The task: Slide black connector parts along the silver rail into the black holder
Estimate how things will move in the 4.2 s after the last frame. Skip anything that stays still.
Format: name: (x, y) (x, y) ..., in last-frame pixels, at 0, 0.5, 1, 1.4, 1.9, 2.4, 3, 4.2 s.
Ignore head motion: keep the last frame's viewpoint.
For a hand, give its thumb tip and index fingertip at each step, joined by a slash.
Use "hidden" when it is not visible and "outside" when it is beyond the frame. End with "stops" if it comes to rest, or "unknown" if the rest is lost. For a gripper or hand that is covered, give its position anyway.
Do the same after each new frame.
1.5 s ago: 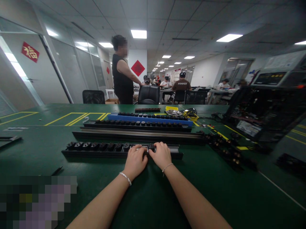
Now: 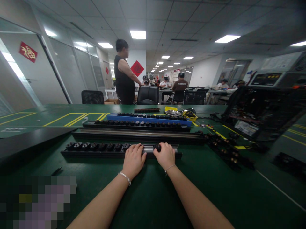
black connector part: (159, 148) (162, 147) (167, 147) (169, 147) (171, 147) (176, 147) (179, 147) (257, 167)
right hand: (156, 149)/(158, 147) (160, 149)/(162, 147) (165, 148)/(167, 147) (168, 148)/(170, 147) (168, 148)/(170, 146) (173, 148)/(175, 147) (177, 148)/(178, 147) (245, 165)/(251, 166)

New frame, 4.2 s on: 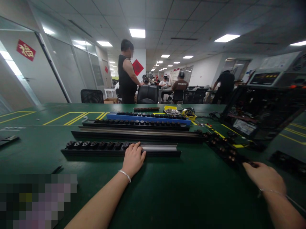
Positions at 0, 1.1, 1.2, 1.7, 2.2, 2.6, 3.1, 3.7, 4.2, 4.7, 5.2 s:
black connector part: (126, 145) (127, 144) (127, 145) (126, 145) (129, 145) (131, 144) (132, 145) (135, 145) (137, 145) (137, 145) (140, 146)
left hand: (145, 152)/(143, 150) (126, 144)/(125, 143) (125, 144)/(124, 144) (125, 144)/(124, 146) (126, 143)/(127, 146) (128, 144)/(128, 145) (130, 144)/(129, 145) (133, 145)/(132, 146) (131, 147)/(133, 145) (131, 148)/(134, 145) (132, 150)/(136, 146)
right hand: (242, 163)/(248, 163) (224, 156)/(224, 157) (207, 152)/(207, 154) (185, 147)/(181, 150) (183, 147)/(180, 150) (182, 147)/(179, 151) stops

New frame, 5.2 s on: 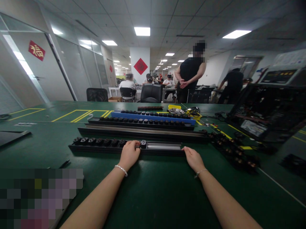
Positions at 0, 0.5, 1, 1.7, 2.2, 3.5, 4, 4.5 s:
black connector part: (143, 144) (145, 144) (148, 144) (150, 144) (152, 144) (160, 144) (163, 144) (167, 145)
left hand: (136, 148)/(140, 144) (138, 149)/(141, 145) (141, 150)/(144, 145) (141, 151)/(145, 146) (142, 153)/(147, 145) stops
right hand: (185, 147)/(181, 151) (185, 147)/(181, 152) (166, 148)/(166, 144) (148, 145)/(150, 142) (150, 145)/(152, 142) (159, 145)/(159, 142) (161, 146)/(162, 142) (164, 146)/(165, 142)

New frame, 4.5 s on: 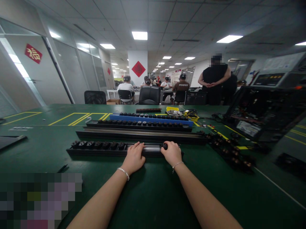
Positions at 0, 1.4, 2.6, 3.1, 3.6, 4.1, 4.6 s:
black connector part: (165, 146) (176, 146) (182, 147) (185, 146) (203, 148) (273, 172) hidden
left hand: (141, 157)/(146, 148) (141, 157)/(146, 150) (141, 157)/(146, 150) (141, 158)/(146, 150) (141, 158)/(145, 151) (141, 157)/(146, 151) (128, 144)/(127, 139)
right hand: (163, 148)/(164, 144) (174, 148)/(174, 144) (180, 148)/(180, 144) (182, 148)/(182, 144) (199, 149)/(199, 145) (263, 171)/(268, 171) (225, 149)/(225, 146)

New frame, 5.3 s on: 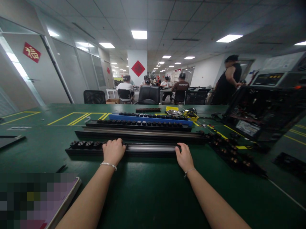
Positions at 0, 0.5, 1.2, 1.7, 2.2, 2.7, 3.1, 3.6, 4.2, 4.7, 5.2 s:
black connector part: (124, 146) (128, 146) (133, 146) (136, 146) (137, 146) (139, 146) (142, 146) (146, 147) (148, 147) (151, 146) (153, 146)
left hand: (124, 145)/(121, 144) (127, 146)/(125, 144) (133, 146)/(131, 143) (136, 146)/(134, 142) (133, 145)/(134, 145) (133, 145)/(133, 148) (137, 146)/(137, 149) (141, 147)/(141, 151) (143, 149)/(144, 152) (143, 150)/(145, 152) (144, 151)/(146, 152)
right hand: (177, 147)/(177, 144) (178, 147)/(177, 144) (177, 147)/(177, 144) (177, 147)/(177, 144) (177, 147)/(177, 143) (178, 147)/(178, 149) (175, 148)/(175, 151) (174, 147)/(176, 152) (168, 149)/(169, 150) (152, 147)/(154, 143) (151, 148)/(153, 145)

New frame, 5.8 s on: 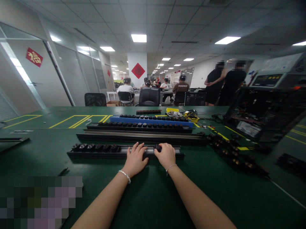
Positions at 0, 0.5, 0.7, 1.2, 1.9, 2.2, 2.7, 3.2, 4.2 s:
black connector part: (159, 148) (163, 148) (165, 148) (169, 148) (174, 148) (176, 149) (179, 149) (183, 149) (212, 150)
right hand: (156, 149)/(158, 147) (161, 150)/(162, 147) (162, 149)/(164, 147) (167, 149)/(168, 147) (172, 149)/(173, 147) (174, 149)/(174, 147) (176, 149)/(177, 146) (180, 149)/(181, 146) (209, 150)/(212, 148)

